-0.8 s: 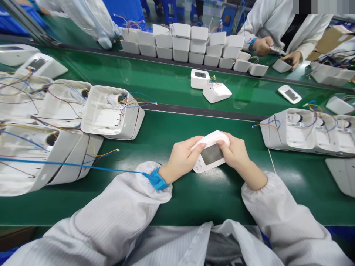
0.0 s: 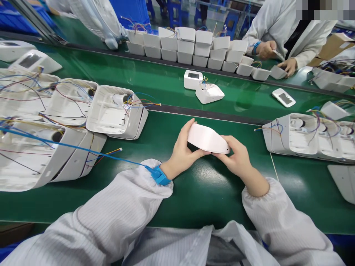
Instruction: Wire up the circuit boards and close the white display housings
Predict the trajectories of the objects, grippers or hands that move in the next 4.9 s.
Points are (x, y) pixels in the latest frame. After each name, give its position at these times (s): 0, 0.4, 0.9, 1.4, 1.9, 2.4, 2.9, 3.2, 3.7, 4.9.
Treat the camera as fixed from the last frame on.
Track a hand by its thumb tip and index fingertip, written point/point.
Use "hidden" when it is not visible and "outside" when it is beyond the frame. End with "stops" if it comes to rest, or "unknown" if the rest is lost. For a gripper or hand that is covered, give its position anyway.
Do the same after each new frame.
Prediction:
assembled white display unit: (208, 140) (208, 145) (205, 144) (201, 90) stops
white base housing with wires: (210, 93) (210, 93) (210, 93) (210, 93) (210, 93) (196, 97) (229, 167) (220, 164) (220, 167) (219, 173)
white display cover with circuit board: (283, 98) (283, 98) (283, 98) (283, 98) (283, 98) (283, 98) (283, 98) (246, 85) (242, 87) (201, 145)
left hand: (211, 152)/(195, 121) (213, 156)/(200, 131) (209, 149)/(198, 131) (206, 147)/(207, 139) (198, 113)/(196, 100) (183, 106)/(182, 108) (210, 162)/(213, 153) (207, 156)/(214, 156) (209, 153)/(215, 151) (193, 140)/(209, 139)
right hand: (213, 152)/(215, 139) (214, 157)/(212, 139) (213, 150)/(211, 136) (237, 122)/(233, 119) (219, 132)/(214, 131) (221, 131)/(216, 130) (231, 104)/(232, 104) (236, 97)/(242, 97) (247, 101)/(250, 93) (214, 153)/(211, 155)

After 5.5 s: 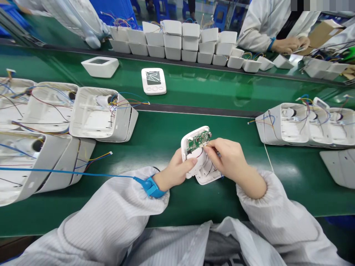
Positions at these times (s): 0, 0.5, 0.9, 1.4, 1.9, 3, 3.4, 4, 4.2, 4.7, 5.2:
white display cover with circuit board: (196, 149) (196, 150) (197, 151) (197, 153) (204, 143) (196, 146) (196, 145) (203, 146) (205, 146) (204, 144) (207, 143)
left hand: (199, 157)/(203, 150) (200, 159)/(204, 155) (200, 160)/(206, 152) (200, 162)/(208, 152) (201, 159)/(202, 135) (198, 172)/(199, 133) (199, 172)/(199, 134) (200, 168)/(204, 135) (202, 169)/(206, 136) (197, 165)/(204, 139) (198, 166)/(201, 137)
right hand: (206, 148)/(206, 152) (207, 148)/(206, 152) (204, 147)/(209, 132) (206, 148)/(207, 131) (207, 154)/(206, 161) (202, 149)/(204, 151) (201, 150)/(200, 150) (203, 150)/(201, 154) (202, 150)/(203, 154) (202, 149)/(202, 152) (210, 163)/(209, 166)

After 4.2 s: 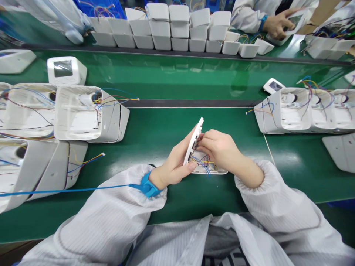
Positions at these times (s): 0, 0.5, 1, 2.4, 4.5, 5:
white base housing with wires: (209, 163) (209, 163) (209, 163) (211, 165) (189, 140) (192, 149)
white display cover with circuit board: (194, 141) (190, 139) (194, 138) (211, 159) (186, 133) (193, 157)
left hand: (196, 165)/(200, 130) (191, 161)/(198, 133) (192, 162)/(196, 131) (208, 183)/(212, 142) (172, 129)/(181, 123) (202, 154)/(196, 131)
right hand: (197, 144)/(199, 148) (197, 144)/(198, 146) (206, 157)/(204, 161) (200, 136)/(197, 135) unknown

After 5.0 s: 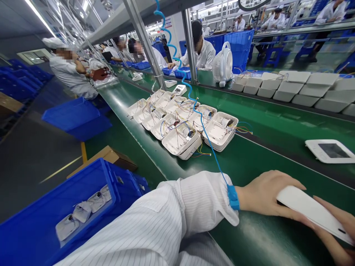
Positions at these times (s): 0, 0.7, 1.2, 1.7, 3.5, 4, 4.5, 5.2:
white base housing with wires: (313, 211) (317, 191) outside stops
white display cover with circuit board: (312, 219) (316, 203) outside stops
white display cover with circuit board: (331, 151) (331, 151) (331, 151) (331, 151) (321, 193) (335, 206) (319, 189) (339, 205)
left hand: (313, 223)/(309, 192) (308, 209)/(301, 168) (302, 211)/(305, 198) (305, 188)/(310, 184) (310, 198)/(316, 186) (311, 192)/(332, 206) (313, 189)/(317, 184) (326, 216)/(333, 203)

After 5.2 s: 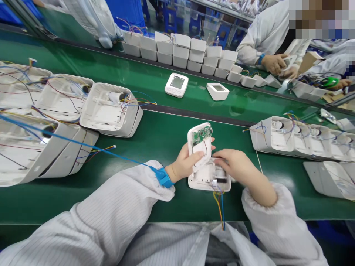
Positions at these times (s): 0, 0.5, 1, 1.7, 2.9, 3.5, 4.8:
white display cover with circuit board: (200, 144) (202, 147) (200, 143) (204, 144) (207, 147) (209, 149) (210, 145)
white base housing with wires: (210, 176) (213, 166) stops
left hand: (206, 152)/(211, 140) (209, 155)/(211, 143) (207, 154)/(209, 138) (210, 155)/(211, 142) (210, 159)/(212, 150) (211, 161)/(213, 156) (211, 165)/(214, 134)
right hand: (217, 161)/(213, 160) (225, 197)/(212, 176) (213, 151)/(213, 145) (218, 144)/(217, 148) (215, 148)/(215, 153) (214, 149)/(218, 131) (212, 151)/(208, 143)

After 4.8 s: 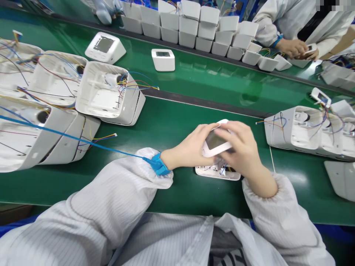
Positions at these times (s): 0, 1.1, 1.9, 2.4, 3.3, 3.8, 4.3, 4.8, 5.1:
white display cover with circuit board: (217, 138) (207, 135) (207, 134) (209, 134) (209, 132) (211, 134) (215, 135) (223, 154) (221, 158)
white base housing with wires: (218, 168) (218, 168) (218, 168) (218, 168) (218, 168) (218, 168) (218, 168) (223, 162) (221, 164)
left hand: (217, 160)/(223, 125) (208, 161)/(215, 131) (211, 163)/(216, 130) (209, 158)/(217, 130) (210, 156)/(218, 134) (211, 157)/(218, 132) (218, 160)/(220, 127) (215, 171)/(234, 142) (213, 180)/(228, 147)
right hand: (219, 144)/(216, 136) (211, 146)/(213, 143) (215, 142)/(211, 141) (219, 142)/(212, 144) (218, 149)/(211, 155) (221, 156)/(216, 155) (216, 149)/(213, 152) unknown

